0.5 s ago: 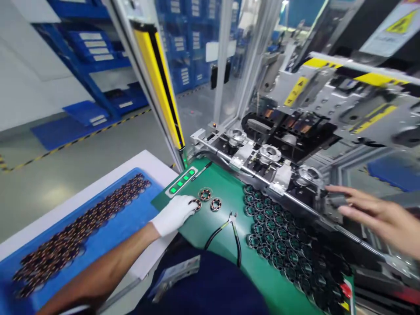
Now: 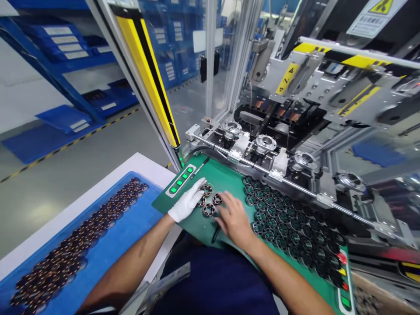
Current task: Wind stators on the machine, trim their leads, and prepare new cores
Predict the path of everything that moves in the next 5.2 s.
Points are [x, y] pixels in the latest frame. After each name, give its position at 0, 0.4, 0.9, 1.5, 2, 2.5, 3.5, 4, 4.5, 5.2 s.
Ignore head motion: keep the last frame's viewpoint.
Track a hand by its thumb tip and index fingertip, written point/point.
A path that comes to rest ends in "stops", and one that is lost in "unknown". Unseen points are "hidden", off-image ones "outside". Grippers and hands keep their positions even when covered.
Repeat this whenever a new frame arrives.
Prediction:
black unwound stator core: hidden [254, 200] [246, 116] [234, 121] [232, 122] [229, 127] [232, 125] stops
black unwound stator core: hidden hidden hidden hidden hidden hidden [263, 219] [273, 134] [267, 137] [268, 139]
left hand: [202, 191]/[204, 179] [190, 199]/[191, 184] [195, 204]/[193, 194] stops
right hand: [219, 213]/[218, 206] [248, 202]/[248, 204] [239, 119]/[243, 123] [232, 126]/[233, 126] [231, 126]/[233, 129] [230, 135]/[229, 129] [263, 225]/[259, 221] [270, 139]/[267, 139] [264, 142]/[264, 140] [270, 189]/[267, 178]

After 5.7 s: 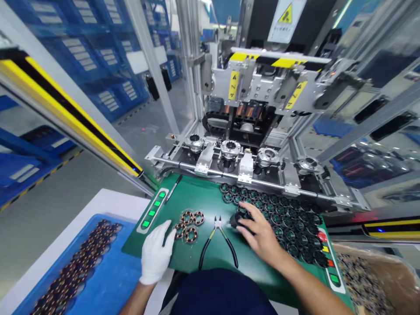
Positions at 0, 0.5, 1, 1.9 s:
black unwound stator core: [238, 220] [269, 148] [267, 148] [266, 151]
right hand: [241, 222]/[235, 219] [272, 151]/[269, 151] [272, 152]/[268, 151] [278, 158]/[265, 154]

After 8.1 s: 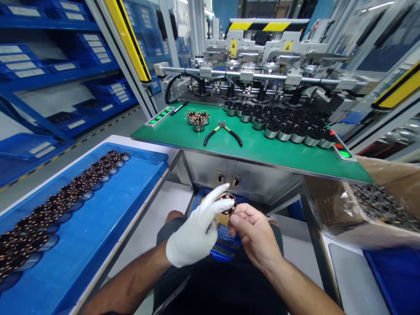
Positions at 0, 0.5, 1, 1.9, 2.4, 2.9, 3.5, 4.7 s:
copper-wound stator: [226, 205] [218, 206] [218, 210] [224, 222] [228, 234] [224, 225] [224, 231] [226, 233]
left hand: [208, 220]/[233, 202] [222, 214]/[222, 205] [225, 231]/[218, 205] [232, 228]/[225, 196] [234, 244]/[234, 201] [231, 228]/[230, 206] [231, 239]/[235, 220] unknown
right hand: [230, 217]/[233, 216] [230, 229]/[228, 226] [226, 250]/[226, 252] [235, 217]/[238, 224] [235, 218]/[236, 223] [239, 227]/[239, 233] [246, 221]/[243, 228] [237, 249]/[228, 250]

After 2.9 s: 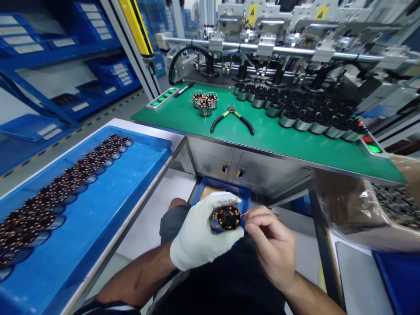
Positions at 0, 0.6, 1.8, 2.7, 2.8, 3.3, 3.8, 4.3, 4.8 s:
copper-wound stator: [228, 218] [229, 224] [233, 234] [240, 219] [243, 218] [248, 224] [242, 215] [241, 234] [245, 217]
left hand: [238, 223]/[238, 200] [237, 235]/[243, 215] unknown
right hand: [248, 224]/[248, 229] [256, 218]/[253, 226] [247, 249]/[238, 251] [264, 228]/[258, 236] [266, 227]/[262, 234] [270, 218]/[265, 229] [263, 223]/[260, 228] [265, 228]/[257, 233] [269, 213]/[265, 223]

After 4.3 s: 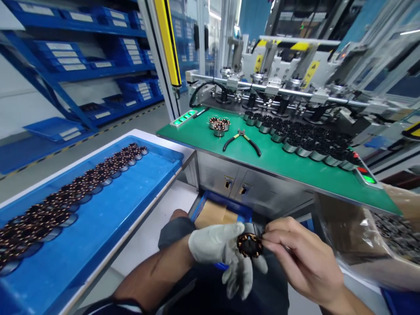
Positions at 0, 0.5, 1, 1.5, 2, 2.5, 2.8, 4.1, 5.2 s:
copper-wound stator: [249, 242] [255, 226] [252, 223] [249, 231] [218, 211] [212, 208] [215, 212] [224, 214] [216, 227]
green-and-black handled wire cutters: [241, 137] [241, 137] [241, 137] [241, 137] [241, 137] [253, 155] [265, 206] [255, 242] [244, 248]
left hand: [240, 218]/[254, 263] [233, 213]/[238, 204] [256, 249]/[248, 204] [255, 249]/[251, 220] [222, 220]/[220, 200] [217, 217]/[213, 195] [218, 214]/[219, 204] [227, 224]/[224, 201] [231, 243]/[227, 215]
right hand: [271, 239]/[264, 241] [275, 225]/[271, 233] [277, 215]/[273, 223] [264, 222]/[263, 233] [222, 138]/[237, 123] [255, 169]/[254, 150] [267, 219]/[262, 192] [252, 271]/[241, 233] [244, 276]/[231, 243]

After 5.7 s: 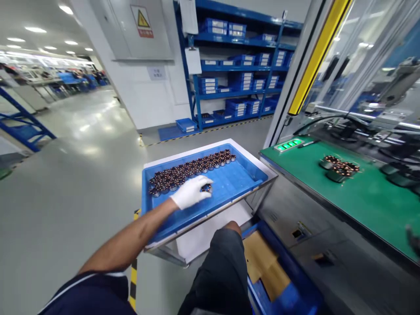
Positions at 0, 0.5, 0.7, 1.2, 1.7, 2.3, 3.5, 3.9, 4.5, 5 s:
copper-wound stator: [206, 187] [188, 174] hidden hidden hidden hidden hidden hidden hidden hidden
copper-wound stator: [337, 172] [337, 172] [337, 172] [332, 165] [352, 221] [367, 284] outside outside outside outside
green-and-black handled wire cutters: [384, 270] [395, 211] [393, 206] [405, 210] outside stops
left hand: [210, 196]/[213, 187] [198, 175]/[193, 173] [226, 169]/[221, 158] [334, 177]/[338, 165] [365, 231]/[366, 228] outside/[388, 297] outside/[391, 306] outside outside outside/[351, 313]

